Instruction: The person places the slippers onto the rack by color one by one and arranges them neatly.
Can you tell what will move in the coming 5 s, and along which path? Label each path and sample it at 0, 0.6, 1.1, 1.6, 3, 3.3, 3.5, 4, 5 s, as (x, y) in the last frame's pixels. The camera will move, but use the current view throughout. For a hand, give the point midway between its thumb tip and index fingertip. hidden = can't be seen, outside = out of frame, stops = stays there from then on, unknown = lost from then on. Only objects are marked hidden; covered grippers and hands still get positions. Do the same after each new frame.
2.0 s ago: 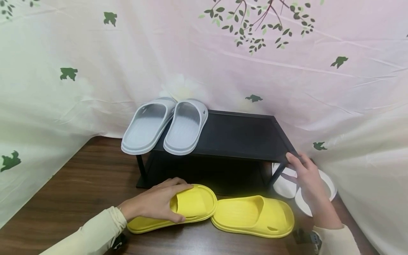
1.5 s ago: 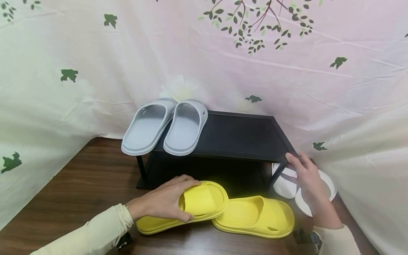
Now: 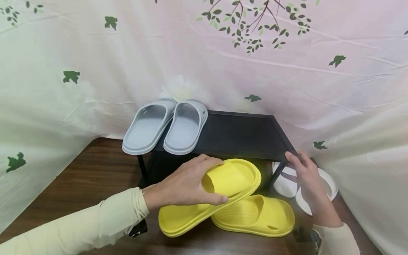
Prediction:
yellow slipper: (211, 197) (218, 181) (217, 156) (221, 137) (228, 131) stops
left hand: (229, 181) (234, 162) (232, 134) (232, 115) (241, 111) (241, 109) (241, 109) (244, 109) (284, 130)

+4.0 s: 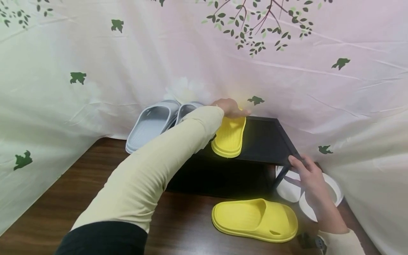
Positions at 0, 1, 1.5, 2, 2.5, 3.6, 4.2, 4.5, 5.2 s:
yellow slipper: (255, 220) (255, 220) (255, 220) (255, 220) (255, 220) (259, 219) (256, 218) (252, 213) (252, 204)
left hand: (247, 110) (288, 129) (284, 161) (282, 190) (275, 204) (273, 214) (271, 212) (266, 206) (260, 193)

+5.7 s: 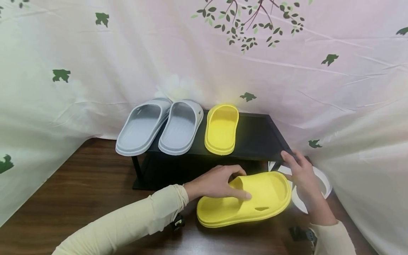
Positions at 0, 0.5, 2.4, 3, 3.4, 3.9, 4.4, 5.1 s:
yellow slipper: (245, 199) (248, 193) (262, 164) (264, 144) (264, 136) (262, 127) (260, 125) (260, 133)
left hand: (252, 190) (254, 186) (266, 149) (265, 125) (265, 115) (265, 108) (264, 105) (260, 105)

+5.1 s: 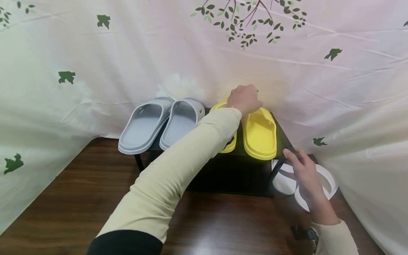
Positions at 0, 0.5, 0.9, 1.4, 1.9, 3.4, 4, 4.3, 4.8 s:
left hand: (260, 103) (258, 105) (258, 106) (255, 107) (245, 119) (132, 110) (128, 128) (129, 134) (131, 136)
right hand: (288, 150) (286, 149) (286, 150) (289, 150) (295, 152) (322, 153) (336, 167) (341, 176) (334, 187)

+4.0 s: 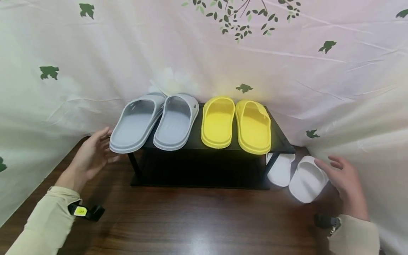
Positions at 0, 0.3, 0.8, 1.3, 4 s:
white slipper: (309, 179) (309, 179) (309, 179) (309, 178) (315, 156)
left hand: (115, 131) (117, 137) (119, 139) stops
right hand: (331, 159) (336, 168) (330, 180) (321, 194) (338, 176)

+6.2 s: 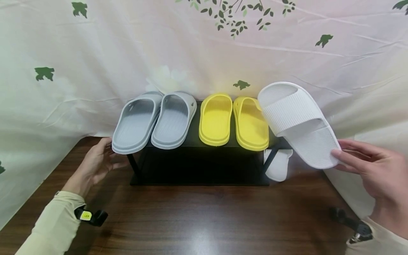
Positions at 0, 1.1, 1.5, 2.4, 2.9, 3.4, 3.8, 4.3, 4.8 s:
white slipper: (300, 125) (262, 144) (244, 161) (229, 177) (231, 164) (234, 161) (237, 158) stops
right hand: (342, 148) (309, 159) (288, 169) (264, 182) (259, 175) (256, 172) (256, 170) (257, 175) (257, 176)

